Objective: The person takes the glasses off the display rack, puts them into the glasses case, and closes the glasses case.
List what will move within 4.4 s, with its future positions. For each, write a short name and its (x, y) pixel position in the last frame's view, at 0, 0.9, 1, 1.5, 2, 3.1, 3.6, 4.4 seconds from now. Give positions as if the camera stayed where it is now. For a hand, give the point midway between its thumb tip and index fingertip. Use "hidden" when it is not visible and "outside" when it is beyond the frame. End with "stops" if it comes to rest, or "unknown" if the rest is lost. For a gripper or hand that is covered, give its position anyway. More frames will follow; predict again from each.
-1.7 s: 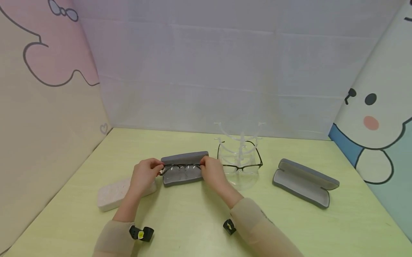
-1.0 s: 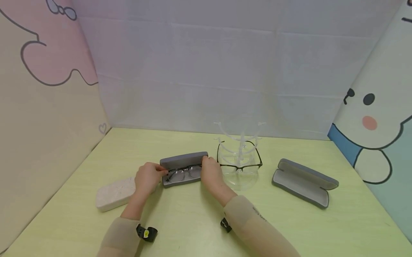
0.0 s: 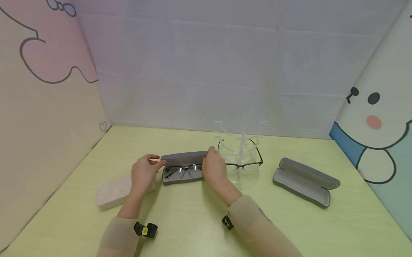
gray glasses case: (185, 168) (180, 172) (180, 172) (184, 175) (185, 177) (184, 172) stops
left hand: (161, 159) (157, 159) (157, 159) (162, 163) (166, 166) (163, 174) (163, 168) (194, 162)
right hand: (205, 156) (199, 157) (198, 157) (201, 162) (203, 167) (202, 175) (202, 176) (234, 170)

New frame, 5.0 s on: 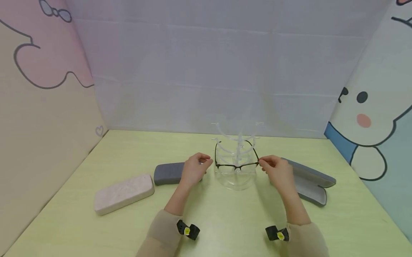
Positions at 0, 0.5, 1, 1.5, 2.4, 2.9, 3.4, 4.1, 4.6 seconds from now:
left hand: (210, 159) (215, 159) (216, 159) (215, 157) (212, 156) (213, 156) (212, 157) (210, 151) (207, 147)
right hand: (259, 160) (263, 158) (257, 159) (258, 158) (260, 156) (263, 156) (266, 155) (272, 150) (273, 149)

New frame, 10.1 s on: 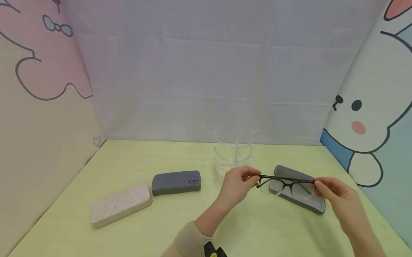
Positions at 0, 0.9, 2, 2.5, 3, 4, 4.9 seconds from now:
black half-rim glasses: (288, 185) (299, 188) stops
left hand: (259, 176) (273, 177) (276, 177) (276, 179) (274, 178) (283, 169) (281, 174)
right hand: (311, 181) (323, 189) (323, 196) (321, 196) (323, 196) (325, 184) (326, 191)

